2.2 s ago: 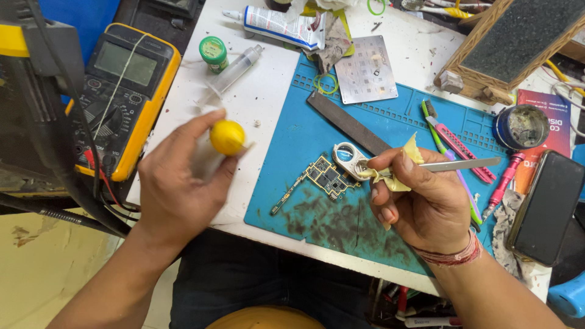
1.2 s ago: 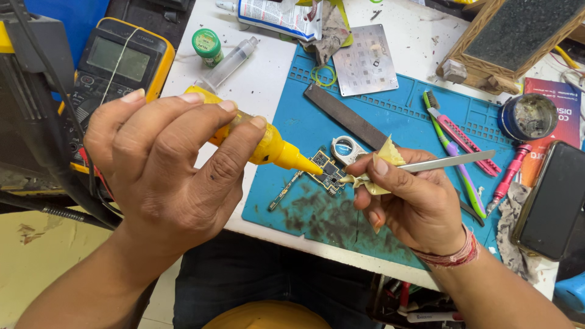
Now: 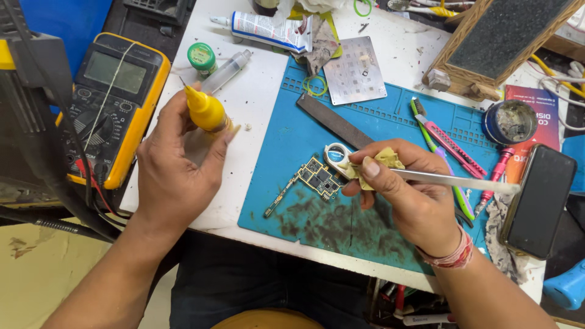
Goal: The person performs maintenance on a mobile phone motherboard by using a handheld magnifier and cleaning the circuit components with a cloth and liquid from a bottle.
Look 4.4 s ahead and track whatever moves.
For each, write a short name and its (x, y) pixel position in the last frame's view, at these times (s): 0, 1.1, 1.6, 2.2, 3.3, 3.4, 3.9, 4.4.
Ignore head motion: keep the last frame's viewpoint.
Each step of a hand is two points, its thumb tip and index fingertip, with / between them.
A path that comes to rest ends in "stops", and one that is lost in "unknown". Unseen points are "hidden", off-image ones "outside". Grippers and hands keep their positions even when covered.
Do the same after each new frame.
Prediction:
yellow cleaning cloth: (377, 166) (355, 205) (364, 219) (364, 220) (370, 231) (371, 233) (379, 246) (382, 260)
metal tweezers: (439, 179) (359, 159) (363, 179) hidden hidden hidden hidden hidden
phone motherboard: (318, 178) (317, 156) (319, 167) hidden hidden hidden hidden hidden
left hand: (234, 130)/(200, 88) (308, 164)/(293, 160) (291, 178)/(296, 173) (290, 184)/(299, 177) (297, 183)/(296, 176) stops
right hand: (369, 163)/(354, 160) (358, 212)/(352, 194) (374, 225)/(370, 206) (372, 225)/(368, 209) (379, 236)/(370, 221) (388, 244)/(375, 224) (394, 255)/(383, 240) (399, 264)/(384, 252)

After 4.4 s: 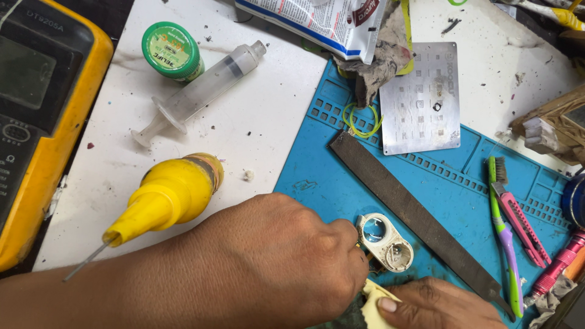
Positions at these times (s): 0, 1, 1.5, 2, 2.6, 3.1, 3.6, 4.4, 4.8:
yellow cleaning cloth: (377, 306) (378, 306) (377, 306) (374, 309) (375, 309) (364, 324) (497, 218) (468, 218) (468, 218)
white folding magnifier: (385, 242) (385, 242) (385, 242) (385, 242) (385, 242) (385, 242) (385, 242) (383, 302) (381, 315)
phone motherboard: hidden hidden hidden hidden hidden (370, 269) (363, 281) (374, 281) (379, 281)
left hand: (324, 281)/(317, 267) (322, 282)/(312, 268) (326, 287)/(313, 270) (326, 287)/(310, 270) (324, 285)/(310, 270) (324, 287)/(309, 271) (325, 275)/(334, 262) (338, 315)/(343, 279) (346, 320)/(341, 286)
right hand: (395, 317)/(381, 299) (393, 322)/(388, 306) (390, 318)/(380, 299) (383, 308)/(379, 317) (388, 317)/(384, 302) (389, 313)/(389, 295) (500, 229)/(534, 198) (377, 318)/(404, 294) outside/(398, 311)

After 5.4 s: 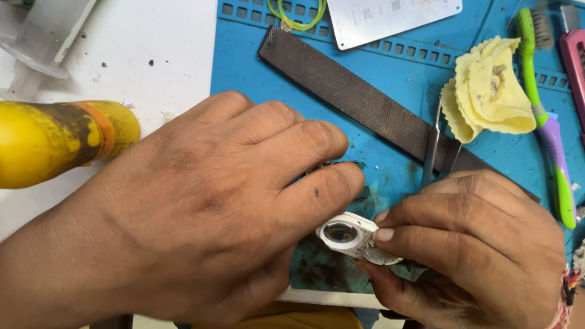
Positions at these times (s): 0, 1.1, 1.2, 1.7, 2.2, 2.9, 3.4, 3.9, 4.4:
phone motherboard: (322, 170) (341, 172) (342, 171) (343, 167) stops
left hand: (283, 241)/(337, 188) (323, 237)/(287, 232) (322, 238)/(289, 230) (320, 238)/(286, 225) (325, 240)/(302, 221) (328, 236)/(305, 223) (323, 238)/(303, 222) (320, 238)/(298, 222) (325, 231)/(308, 216)
right hand: (361, 257)/(384, 232) (355, 263)/(373, 235) (354, 262)/(373, 233) (357, 261)/(378, 229) (361, 267)/(381, 233) stops

